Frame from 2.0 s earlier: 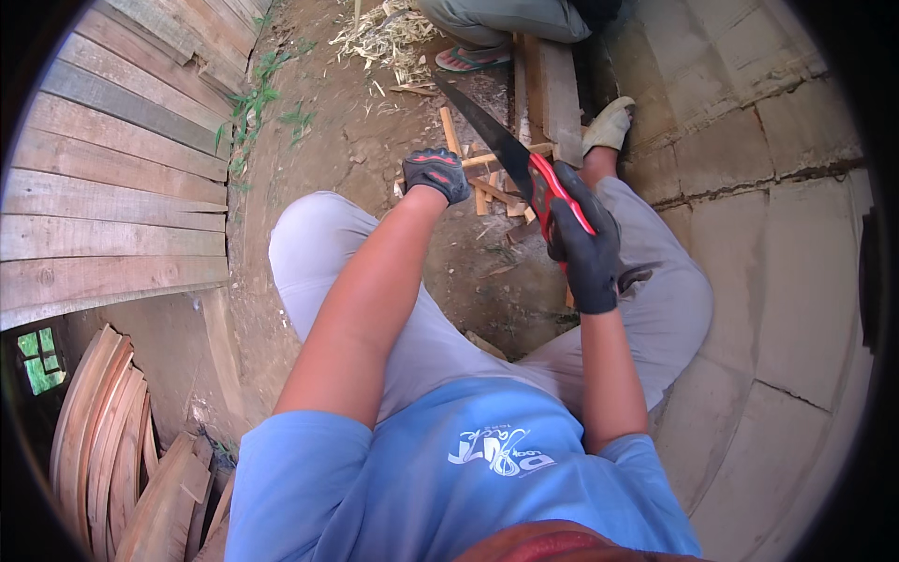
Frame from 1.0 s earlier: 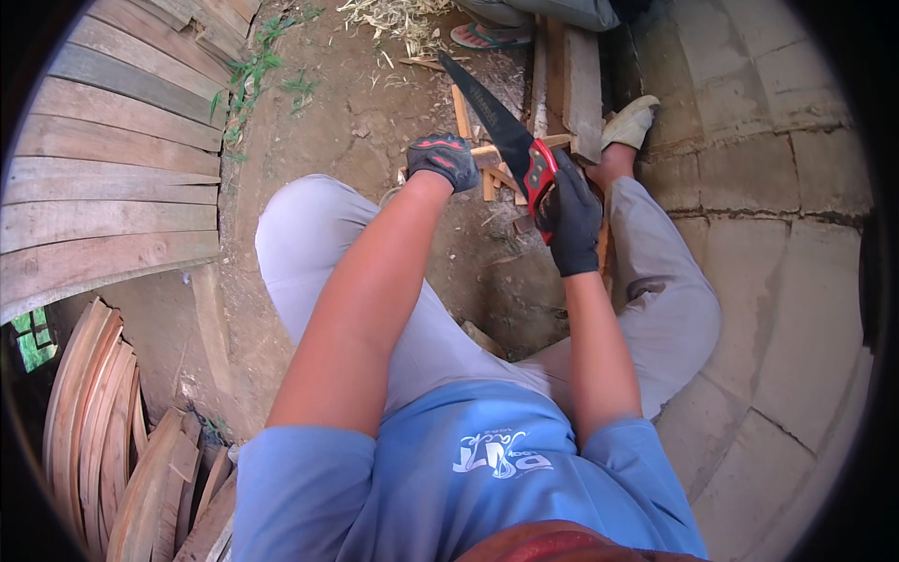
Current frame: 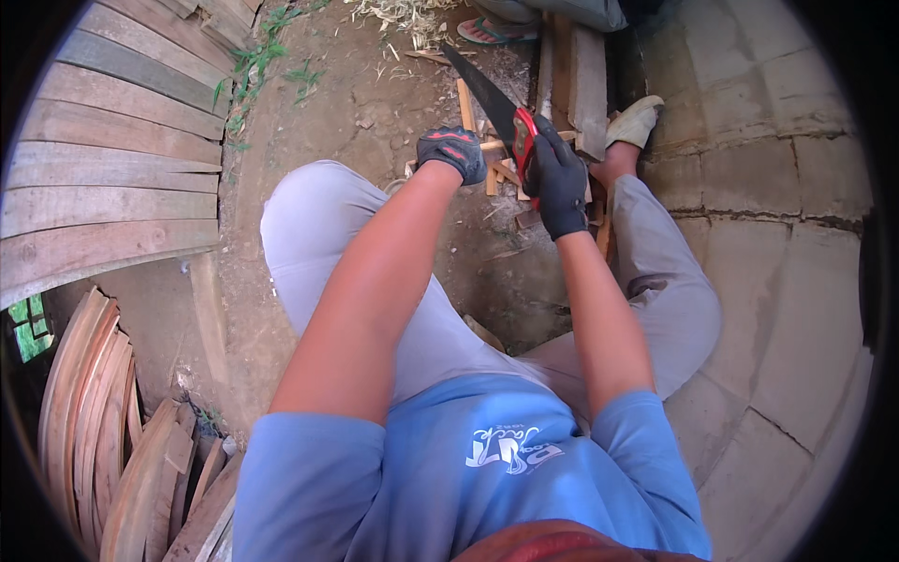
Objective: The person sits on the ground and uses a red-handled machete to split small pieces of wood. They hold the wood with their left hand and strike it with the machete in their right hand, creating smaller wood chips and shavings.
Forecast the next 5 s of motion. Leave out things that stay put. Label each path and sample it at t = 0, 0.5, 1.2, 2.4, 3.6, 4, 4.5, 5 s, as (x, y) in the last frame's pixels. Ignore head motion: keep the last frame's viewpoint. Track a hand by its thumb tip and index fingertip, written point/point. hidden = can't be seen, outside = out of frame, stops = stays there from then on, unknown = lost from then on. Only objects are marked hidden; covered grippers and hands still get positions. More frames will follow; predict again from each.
red-handled hand saw: (506, 119) (559, 218) (545, 204) (515, 114) (513, 117) (587, 244) (587, 230) (596, 227)
thin wooden stick: (492, 146) (480, 141) (479, 138) (492, 138) (490, 139) (510, 137) (490, 132) (489, 136)
left hand: (475, 157)/(463, 147) (464, 154)/(451, 146) (462, 152)/(448, 143) (473, 134)/(469, 132) (470, 133)/(465, 129) (487, 133)/(483, 129) (463, 133)/(459, 131) (464, 139)/(461, 138)
right hand: (541, 138)/(540, 122) (611, 276)/(607, 245) (594, 265)/(594, 233) (553, 140)/(552, 121) (550, 138)/(548, 120) (636, 316)/(637, 284) (644, 291)/(639, 262) (659, 282)/(654, 252)

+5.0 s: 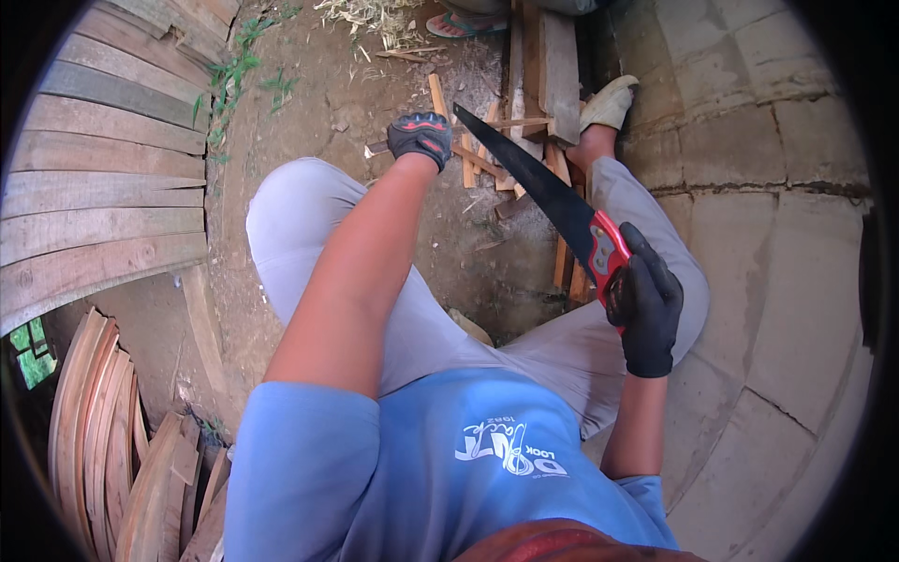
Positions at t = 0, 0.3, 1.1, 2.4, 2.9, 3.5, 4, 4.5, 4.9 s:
red-handled hand saw: (566, 211) (536, 118) (459, 86) (494, 129) (481, 100) (574, 230) (559, 203) (523, 129) (466, 89)
thin wooden stick: (461, 129) (459, 129) (466, 132) (468, 125) (468, 125) (498, 126) (462, 131) stops
left hand: (436, 134)/(433, 133) (438, 133)/(437, 133) (447, 135)/(445, 134) (445, 126)/(445, 128) (450, 122)/(447, 122) (477, 122)/(475, 120) (442, 132)/(436, 126) (444, 139)/(435, 133) (449, 133)/(446, 130)
right hand: (635, 264)/(630, 233) (617, 191)/(615, 144) (488, 82)/(483, 79) (542, 156)/(537, 135) (523, 126)/(522, 108) (618, 300)/(618, 271) (617, 255)/(612, 226) (581, 175)/(576, 146) (499, 93)/(498, 81)

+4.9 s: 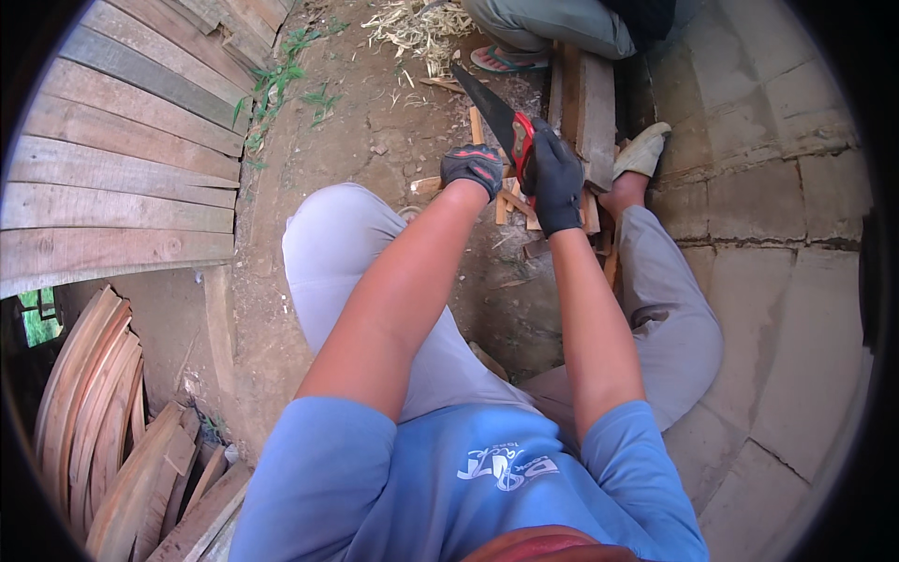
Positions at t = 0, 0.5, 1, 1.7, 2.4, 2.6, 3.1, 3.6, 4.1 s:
red-handled hand saw: (507, 128) (527, 179) (567, 251) (555, 167) (586, 190) (601, 229) (654, 293) (624, 288) (524, 176)
thin wooden stick: (501, 171) (503, 173) (503, 170) (539, 203) (534, 191) (520, 188) (490, 195) (494, 181) (482, 184)
left hand: (486, 169)/(483, 165) (487, 177)/(482, 168) (485, 171)/(482, 166) (530, 205)/(525, 198) (516, 211)/(509, 187) (498, 204)/(493, 183) (468, 201)/(460, 198) (479, 196)/(466, 181) (475, 201)/(456, 184)
right hand: (539, 134)/(538, 121) (568, 218)/(567, 194) (612, 311)/(614, 280) (582, 196)/(583, 180) (620, 235)/(624, 207) (634, 286)/(637, 254) (673, 357)/(680, 325) (637, 349)/(649, 318) (556, 195)/(553, 182)

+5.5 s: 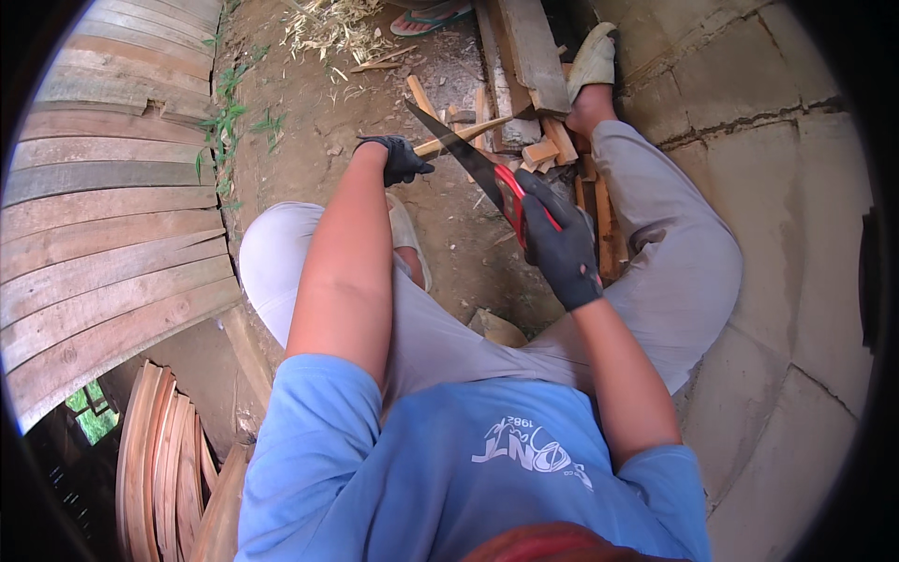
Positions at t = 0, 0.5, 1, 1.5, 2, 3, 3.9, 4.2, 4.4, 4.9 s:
red-handled hand saw: (482, 170) (446, 123) (430, 113) (491, 199) (436, 122) (471, 175) (455, 178) (489, 198) (435, 126) (507, 210)
thin wooden stick: (440, 142) (429, 144) (428, 148) (435, 144) (432, 142) (427, 144) (415, 146) (429, 146) (436, 142) (442, 145)
left hand: (435, 176)/(408, 183) (433, 172)/(409, 175) (411, 157)/(405, 152) (413, 161)/(406, 152) (415, 155)/(410, 148) (409, 154)/(405, 144) (402, 159)/(396, 151) (413, 159)/(409, 152) (422, 158)/(417, 151) (423, 160)/(419, 156)
right hand: (530, 199)/(523, 177) (481, 133)/(480, 121) (452, 119)/(450, 108) (536, 233)/(531, 207) (464, 134)/(466, 121) (522, 203)/(520, 180) (503, 208)/(500, 183) (549, 232)/(543, 207) (460, 133)/(464, 121) (563, 245)/(558, 216)

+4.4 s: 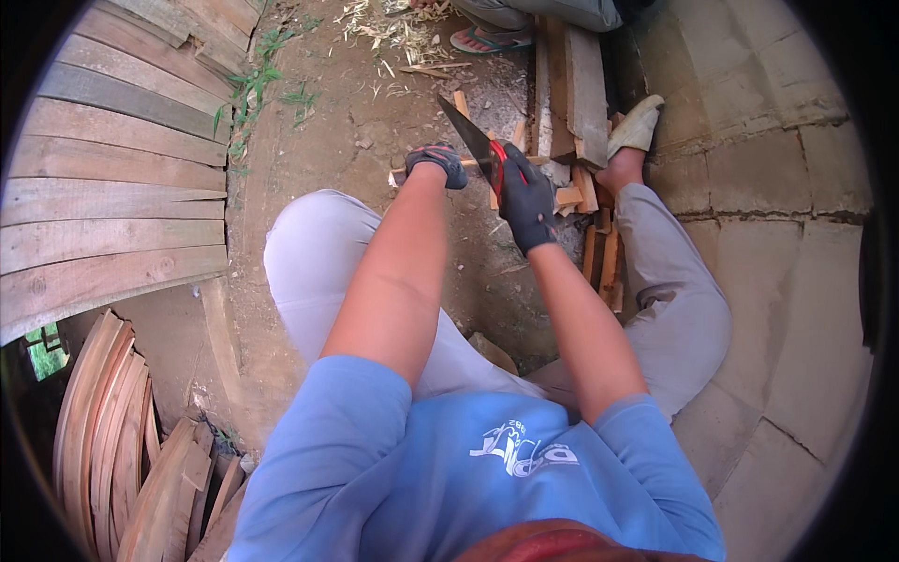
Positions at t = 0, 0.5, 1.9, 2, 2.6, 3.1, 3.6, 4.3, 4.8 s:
red-handled hand saw: (483, 149) (545, 245) (527, 204) (491, 169) (527, 224) (482, 139) (498, 147) (556, 196) (522, 192)
thin wooden stick: (468, 163) (472, 167) (465, 161) (463, 164) (466, 162) (472, 164) (481, 169) (516, 193) (471, 181)
left hand: (452, 176)/(446, 167) (452, 178)/(446, 172) (445, 162)/(443, 158) (442, 164)/(441, 159) (448, 165)/(446, 160) (457, 162)/(454, 161) (473, 194)/(460, 194) (502, 204)/(488, 191) (443, 194)/(434, 190)
right hand: (508, 162)/(509, 151) (591, 286)/(588, 260) (576, 232)/(573, 212) (529, 181)/(527, 169) (577, 264)/(576, 236) (502, 152)/(506, 141) (536, 169)/(537, 156) (588, 227)/(587, 209) (552, 229)/(551, 206)

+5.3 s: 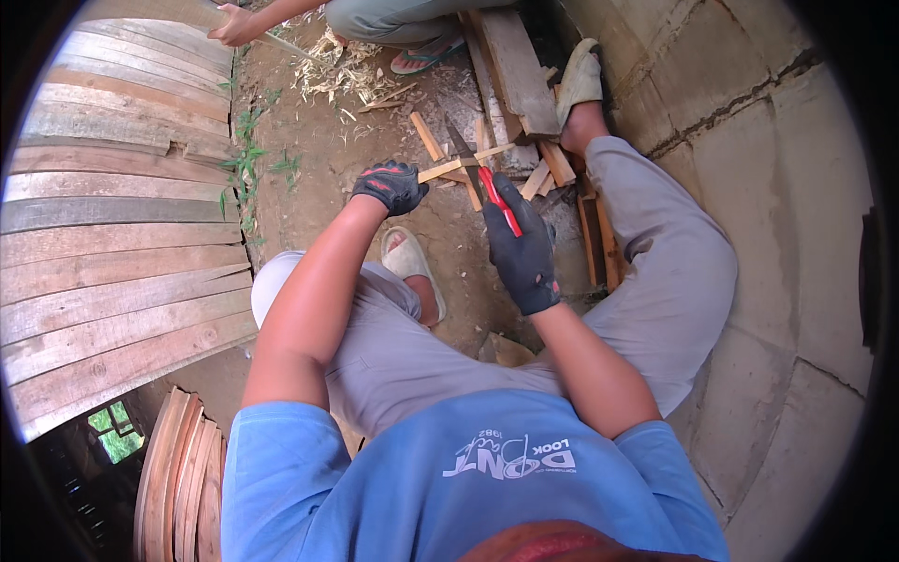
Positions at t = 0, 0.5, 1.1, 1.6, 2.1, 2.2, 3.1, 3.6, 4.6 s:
red-handled hand saw: (475, 169) (486, 168) (463, 128) (458, 137) (452, 143) (447, 140) (432, 131) (434, 135) (464, 180)
thin wooden stick: (437, 171) (436, 168) (460, 160) (431, 156) (427, 162) (424, 162) (426, 160) (426, 162) (432, 152)
left hand: (426, 187)/(408, 181) (428, 183)/(410, 177) (456, 174)/(433, 162) (429, 170)/(407, 163) (420, 171)/(400, 166) (411, 168)/(397, 165) (404, 164)/(398, 163) (406, 169)/(400, 165) (405, 158)/(404, 156)
right hand: (491, 209)/(496, 186) (515, 197)/(516, 179) (495, 137)/(495, 124) (488, 157)/(486, 142) (481, 163)/(479, 148) (480, 160)/(479, 142) (462, 144)/(459, 131) (465, 151)/(464, 141) (521, 201)/(511, 181)

